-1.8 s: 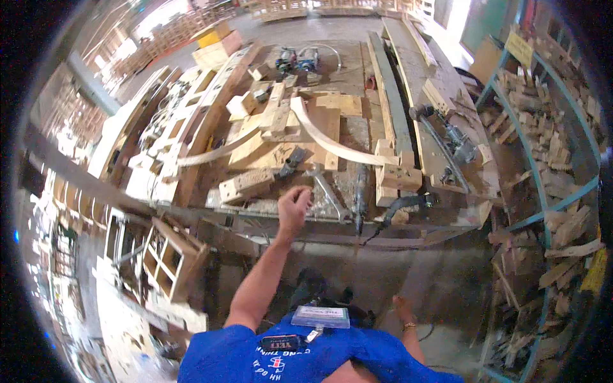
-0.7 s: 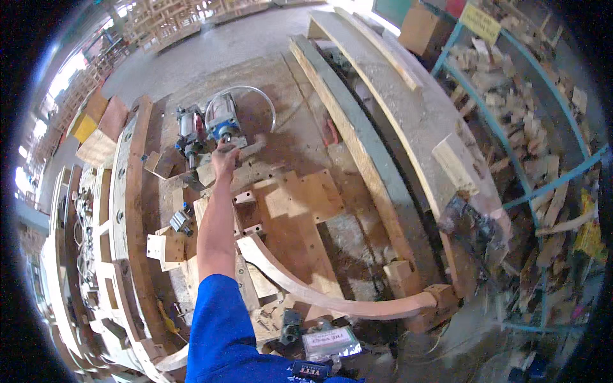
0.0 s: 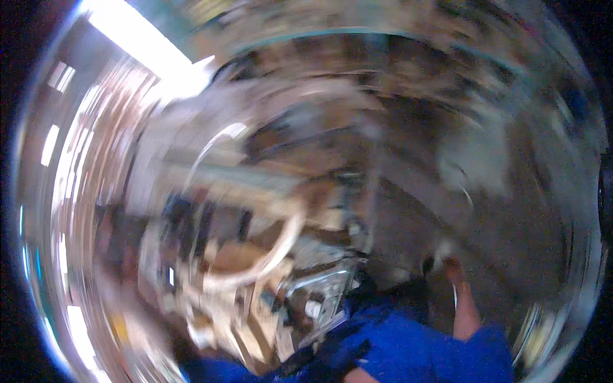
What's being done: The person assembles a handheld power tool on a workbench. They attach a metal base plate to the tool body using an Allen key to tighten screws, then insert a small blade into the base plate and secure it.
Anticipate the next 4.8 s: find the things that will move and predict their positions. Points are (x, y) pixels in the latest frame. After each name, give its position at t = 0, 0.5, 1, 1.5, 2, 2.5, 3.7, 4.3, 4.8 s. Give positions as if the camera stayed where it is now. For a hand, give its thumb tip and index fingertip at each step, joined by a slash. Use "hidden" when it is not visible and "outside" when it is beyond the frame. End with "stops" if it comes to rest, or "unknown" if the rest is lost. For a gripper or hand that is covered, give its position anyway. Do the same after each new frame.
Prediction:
pneumatic cylinder with blue end cap, metal plate and clear hose: (192, 225) (451, 155) (536, 154) (598, 203) hidden hidden hidden hidden hidden
silver Allen key: hidden hidden hidden (575, 235) (581, 278) hidden hidden hidden hidden
left hand: (144, 222)/(152, 206) (451, 120)/(441, 116) (548, 128)/(541, 130) (596, 189)/(593, 186) unknown
right hand: (434, 251)/(434, 249) (489, 223)/(486, 218) (543, 209)/(540, 206) (578, 232)/(575, 233) (583, 278)/(580, 279) unknown

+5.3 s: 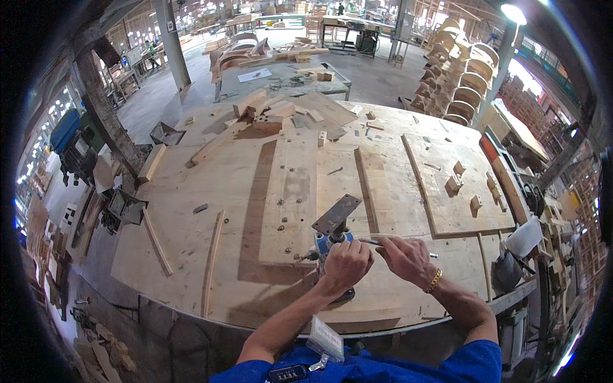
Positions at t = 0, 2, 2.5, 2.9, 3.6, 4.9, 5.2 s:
pneumatic cylinder with blue end cap, metal plate and clear hose: (334, 249) (364, 275) (363, 278) (359, 276) (367, 273) (375, 253) (373, 262)
silver Allen key: (397, 248) (407, 276) (413, 289) (406, 272) (410, 270) (408, 269) (396, 292)
left hand: (370, 251)/(360, 255) (406, 259)/(392, 260) (410, 270)/(398, 270) (402, 257)/(392, 258) (410, 252)/(399, 254) (376, 242)/(361, 251) (370, 252)/(356, 259)
right hand: (380, 249)/(384, 241) (411, 287)/(410, 278) (416, 298)/(412, 284) (405, 285)/(407, 272) (405, 274)/(426, 254) (395, 271)/(394, 262) (399, 294)/(399, 285)

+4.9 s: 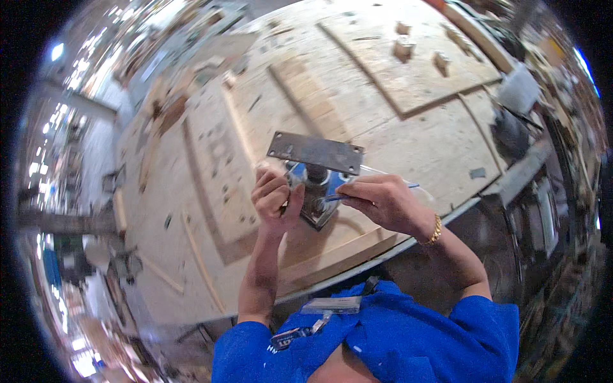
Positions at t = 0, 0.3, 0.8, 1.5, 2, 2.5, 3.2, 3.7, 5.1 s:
pneumatic cylinder with blue end cap, metal plate and clear hose: (318, 187) (314, 203) (335, 184) (347, 186) (345, 189) (344, 190) (346, 192) (343, 186) (334, 171)
silver Allen key: (364, 193) (346, 246) (380, 144) (360, 138) (341, 144) (356, 126) (361, 138) (367, 137) (367, 80)
left hand: (303, 180)/(291, 200) (302, 196)/(291, 211) (326, 169)/(316, 177) (347, 184)/(342, 176) (349, 185)/(340, 170) (347, 179)/(340, 166) (352, 189)/(341, 175) (344, 197)/(330, 187) (339, 189)/(290, 159)
right hand: (347, 204)/(341, 193) (351, 247)/(345, 236) (387, 122)/(390, 125) (360, 154)/(355, 147) (348, 156)/(348, 146) (354, 156)/(343, 144) (356, 159)/(337, 144) (373, 151)/(356, 144) (375, 84)/(372, 89)

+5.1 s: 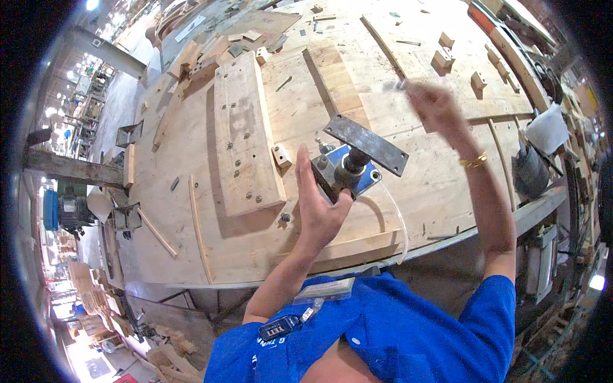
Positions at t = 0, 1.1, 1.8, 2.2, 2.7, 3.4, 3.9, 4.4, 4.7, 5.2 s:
pneumatic cylinder with blue end cap, metal plate and clear hose: (347, 170) (344, 182) (342, 184) (346, 181) (328, 184) (256, 169) (239, 176) (237, 174) (258, 169) (288, 169)
silver Allen key: (400, 86) (352, 155) (345, 155) (363, 154) (348, 150) (224, 142) (177, 170) (234, 148) (238, 146) (314, 114)
left hand: (348, 189)/(306, 149) (328, 189)/(310, 151) (327, 189)/(311, 154) (346, 193)/(322, 166) (322, 192)/(301, 154) (202, 186)/(204, 184) (245, 158)/(235, 148) (243, 164)/(234, 153) (221, 167)/(227, 170) (292, 156)/(284, 144)
right hand: (407, 93)/(403, 96) (357, 165)/(351, 161) (354, 161)/(342, 154) (372, 156)/(365, 142) (364, 154)/(357, 140) (222, 132)/(227, 129) (163, 157)/(159, 153) (234, 133)/(226, 131) (240, 137)/(240, 135) (324, 113)/(328, 110)

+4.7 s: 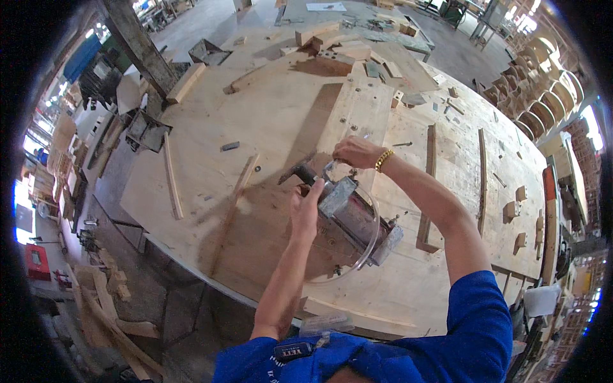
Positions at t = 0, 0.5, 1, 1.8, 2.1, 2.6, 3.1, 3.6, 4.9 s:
pneumatic cylinder with blue end cap, metal plate and clear hose: (350, 213) (423, 264) (400, 310) (399, 326) (395, 323) (425, 373) (419, 382) stops
silver Allen key: (330, 167) (449, 220) (470, 292) (460, 347) (449, 359) (435, 359) (443, 336) (440, 343) (442, 342)
left hand: (315, 182)/(312, 186) (427, 252)/(426, 236) (399, 327)/(401, 310) (394, 343)/(406, 331) (387, 342)/(403, 329) (443, 382)/(462, 359) (463, 346)/(441, 354) (451, 368)/(445, 355) (466, 347)/(484, 336)
right hand: (339, 161)/(340, 158) (457, 226)/(459, 224) (475, 304)/(480, 298) (444, 340)/(454, 341) (431, 347)/(434, 343) (429, 339)/(423, 338) (428, 333)/(433, 329) (428, 337)/(431, 333) (426, 326)/(433, 331)

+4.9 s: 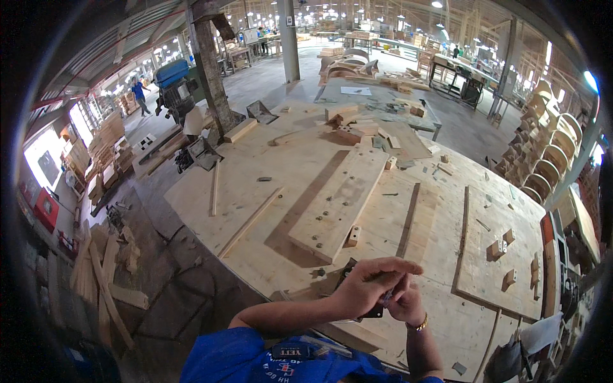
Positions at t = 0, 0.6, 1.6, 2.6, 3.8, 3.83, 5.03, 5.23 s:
silver Allen key: (387, 295) (385, 301) (376, 303) (383, 293) (389, 288) (387, 289) (393, 280) (395, 284)
left hand: (399, 277)/(417, 270) (388, 329)/(407, 303) (369, 304)/(397, 293) (384, 308)/(414, 283) (387, 307)/(387, 291) (385, 308)/(389, 292) (363, 277)/(374, 261) (365, 278)/(371, 269)
right hand: (379, 296)/(385, 300) (379, 301)/(383, 297) (383, 303)/(384, 299) (383, 300)/(382, 301) (375, 300)/(381, 291) (375, 300)/(380, 291) (380, 292)/(373, 285) (392, 288)/(381, 279)

